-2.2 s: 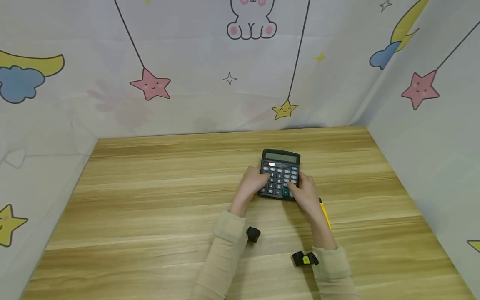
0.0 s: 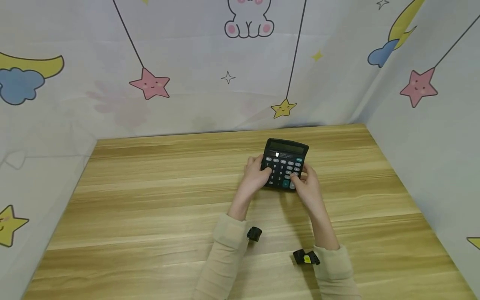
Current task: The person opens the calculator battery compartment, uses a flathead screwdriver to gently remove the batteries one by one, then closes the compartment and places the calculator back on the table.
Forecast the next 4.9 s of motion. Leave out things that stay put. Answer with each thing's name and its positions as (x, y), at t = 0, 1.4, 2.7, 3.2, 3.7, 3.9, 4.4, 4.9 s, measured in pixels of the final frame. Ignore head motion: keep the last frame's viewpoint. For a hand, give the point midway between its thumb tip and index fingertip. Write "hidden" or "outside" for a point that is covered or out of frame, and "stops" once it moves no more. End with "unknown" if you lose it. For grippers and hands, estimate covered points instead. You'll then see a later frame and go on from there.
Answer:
right hand: (292, 168) (294, 160) (300, 161) (300, 163) (296, 162) (295, 161) (294, 163) (293, 166)

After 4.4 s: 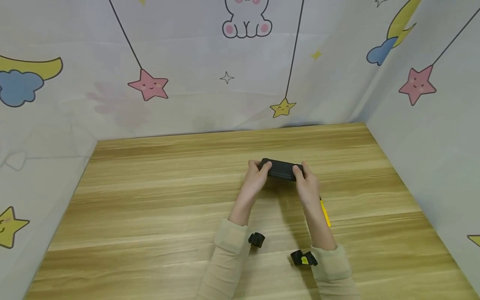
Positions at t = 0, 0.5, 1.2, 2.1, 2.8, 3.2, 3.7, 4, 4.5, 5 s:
left hand: (262, 162) (262, 167) (261, 172) (262, 177) (261, 178) (261, 178) (260, 178) (261, 178) (260, 177) (263, 174)
right hand: (294, 162) (293, 166) (290, 169) (284, 174) (283, 175) unknown

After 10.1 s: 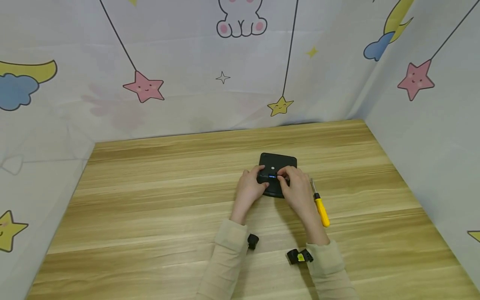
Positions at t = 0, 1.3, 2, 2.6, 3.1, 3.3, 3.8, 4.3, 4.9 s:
black battery cover: (277, 178) (277, 187) (280, 200) (283, 209) (283, 212) stops
right hand: (273, 176) (275, 180) (276, 194) (279, 202) (278, 205) (279, 205) (279, 206) (280, 202) (291, 199)

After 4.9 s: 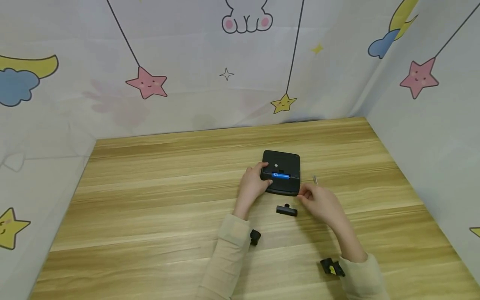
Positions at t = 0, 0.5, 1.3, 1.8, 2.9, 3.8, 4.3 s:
yellow-handled screwdriver: (316, 182) (316, 182) (324, 199) (323, 199) (321, 200) (319, 190) (315, 191)
right hand: (294, 197) (304, 196) (315, 195) (316, 197) (315, 201) (314, 191) (309, 191)

